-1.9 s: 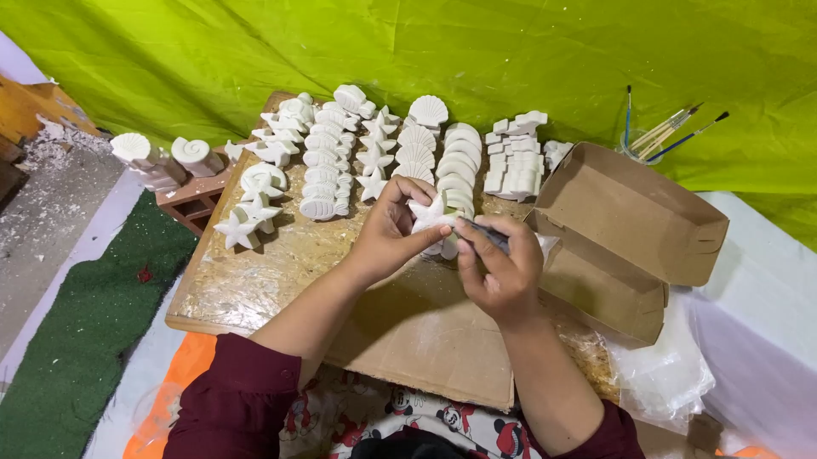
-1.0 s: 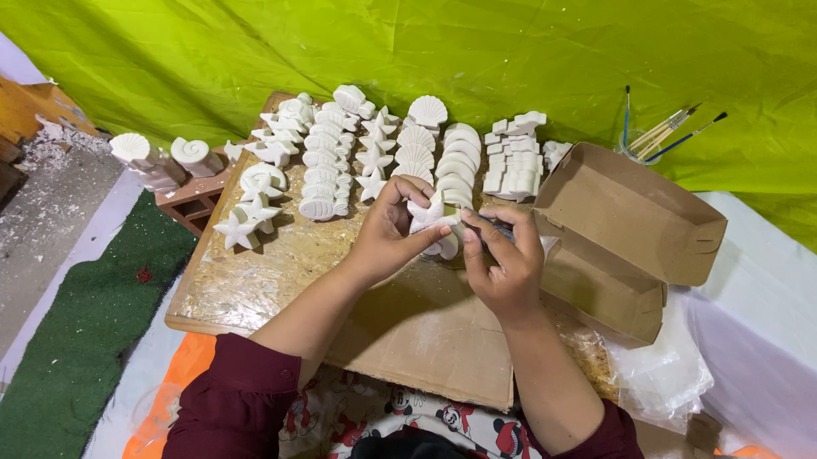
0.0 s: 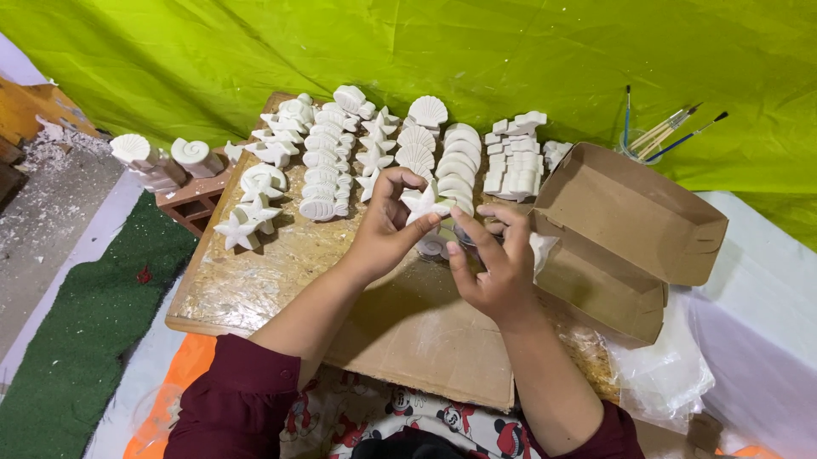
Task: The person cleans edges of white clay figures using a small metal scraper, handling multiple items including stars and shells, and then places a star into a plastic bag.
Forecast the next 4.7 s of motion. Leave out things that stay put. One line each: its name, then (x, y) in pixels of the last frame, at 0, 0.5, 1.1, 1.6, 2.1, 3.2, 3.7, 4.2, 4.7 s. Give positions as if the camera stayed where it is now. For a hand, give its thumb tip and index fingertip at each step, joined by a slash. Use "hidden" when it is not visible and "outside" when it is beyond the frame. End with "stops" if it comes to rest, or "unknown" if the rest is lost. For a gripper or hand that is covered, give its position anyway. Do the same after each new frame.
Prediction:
right hand: (454, 243)/(455, 213) (456, 239)/(455, 205) (452, 242)/(452, 205) (474, 240)/(476, 218) (462, 240)/(454, 219) (466, 235)/(456, 215) stops

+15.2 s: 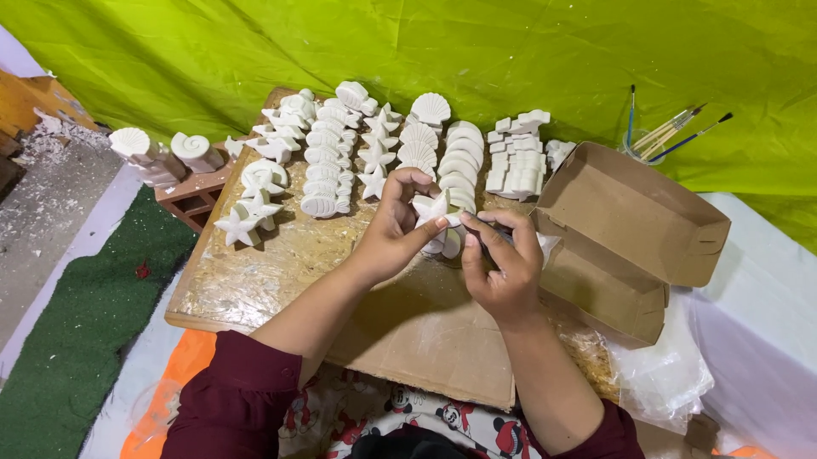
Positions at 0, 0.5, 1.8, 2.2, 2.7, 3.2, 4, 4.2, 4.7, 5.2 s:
white clay starfish: (431, 210) (430, 209) (429, 209) (431, 211) (432, 205) (430, 205) (432, 204) (432, 206) (440, 222) (442, 230)
small piece of sandpaper with blue print: (485, 232) (483, 232) (484, 231) (483, 232) (482, 230) (468, 230) (469, 232) (473, 233) (483, 235) (484, 236)
left hand: (439, 221)/(422, 183) (438, 217)/(420, 179) (442, 221)/(422, 180) (441, 222)/(422, 181) (443, 215)/(441, 169) (439, 214)/(437, 170) (436, 214)/(440, 178) (440, 221)/(444, 179) (452, 237)/(459, 198) (448, 253)/(450, 223)
right hand: (473, 233)/(463, 215) (477, 232)/(464, 212) (470, 233)/(459, 214) (469, 233)/(457, 215) (468, 242)/(475, 206) (458, 244)/(454, 207) (457, 241)/(448, 211) (466, 244)/(464, 202) (477, 243)/(479, 231) (479, 242)/(470, 228)

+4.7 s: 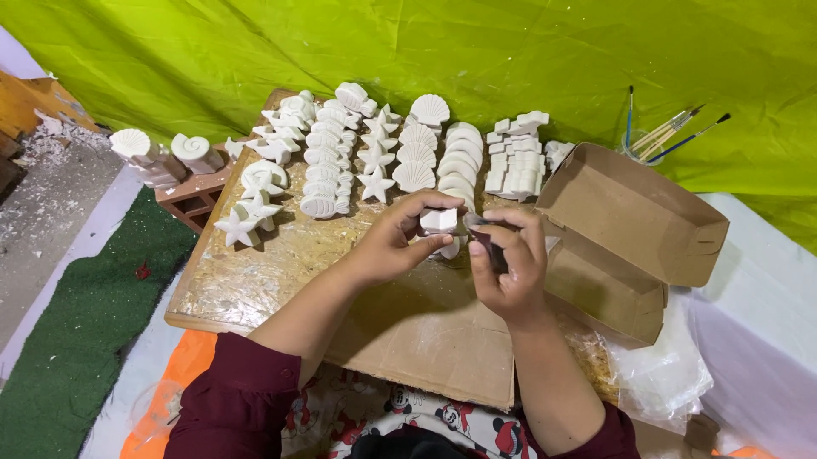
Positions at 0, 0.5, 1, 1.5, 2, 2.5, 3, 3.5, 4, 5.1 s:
white clay starfish: (439, 222) (442, 230) (431, 206) (414, 186) (426, 199) (423, 199) (354, 214) (336, 263) (305, 281) (366, 290)
small piece of sandpaper with blue print: (483, 235) (484, 236) (488, 226) (449, 297) stops
small clear plastic bag: hidden hidden hidden hidden hidden hidden hidden hidden (576, 269) (621, 332)
left hand: (451, 237)/(458, 198) (448, 252)/(450, 223) (435, 215)/(437, 178) (403, 183)/(413, 156) (417, 192)/(423, 167) (411, 189)/(419, 172) (361, 222)/(353, 185) (343, 282)/(336, 238) (310, 305)/(293, 272) (369, 312)/(361, 280)
right hand: (476, 243)/(478, 231) (478, 242)/(469, 228) (484, 227)/(478, 224) (428, 252)/(432, 211) (437, 242)/(449, 192) (422, 258)/(439, 259) (398, 259)/(410, 261) (559, 318)/(559, 315) (530, 300)/(528, 298) (678, 354)/(682, 358)

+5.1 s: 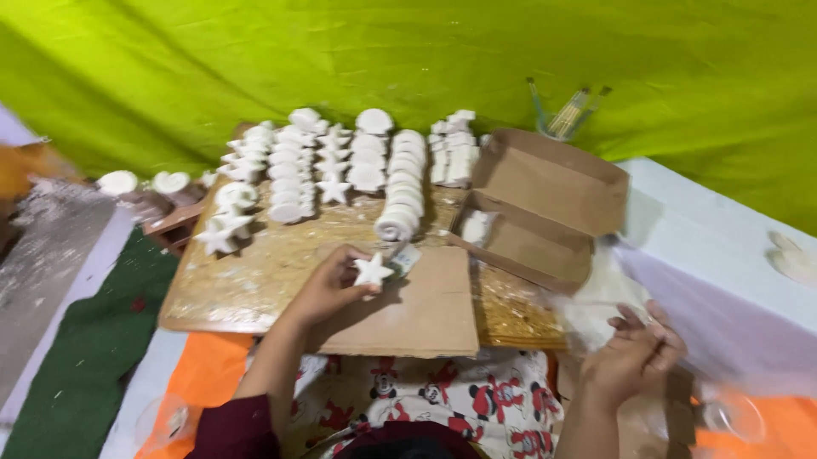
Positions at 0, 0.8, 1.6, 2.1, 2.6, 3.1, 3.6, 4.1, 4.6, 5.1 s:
white clay starfish: (371, 270) (411, 266) (404, 282) (404, 282) (402, 280) (413, 293) (421, 311) (421, 316) (433, 313) (475, 298)
small clear plastic bag: (600, 310) (484, 270) (465, 289) (456, 296) (459, 292) (487, 302) (487, 302) (470, 287) (421, 285) (419, 268)
left hand: (374, 290)/(368, 262) (411, 286)/(405, 255) (397, 294)/(407, 270) (399, 301)/(404, 272) (400, 299)/(403, 268) (410, 311)/(421, 280) (415, 322)/(424, 293) (407, 283)/(410, 280) (406, 287)/(392, 272) (383, 257)/(388, 242)
right hand: (651, 327)/(654, 330) (480, 299)/(505, 272) (502, 303)/(540, 261) (491, 307)/(514, 258) (480, 298)/(507, 266) (412, 343)/(423, 299) (411, 336)/(424, 297) (415, 332)/(423, 308) (431, 333)/(448, 298) (471, 310)/(496, 284)

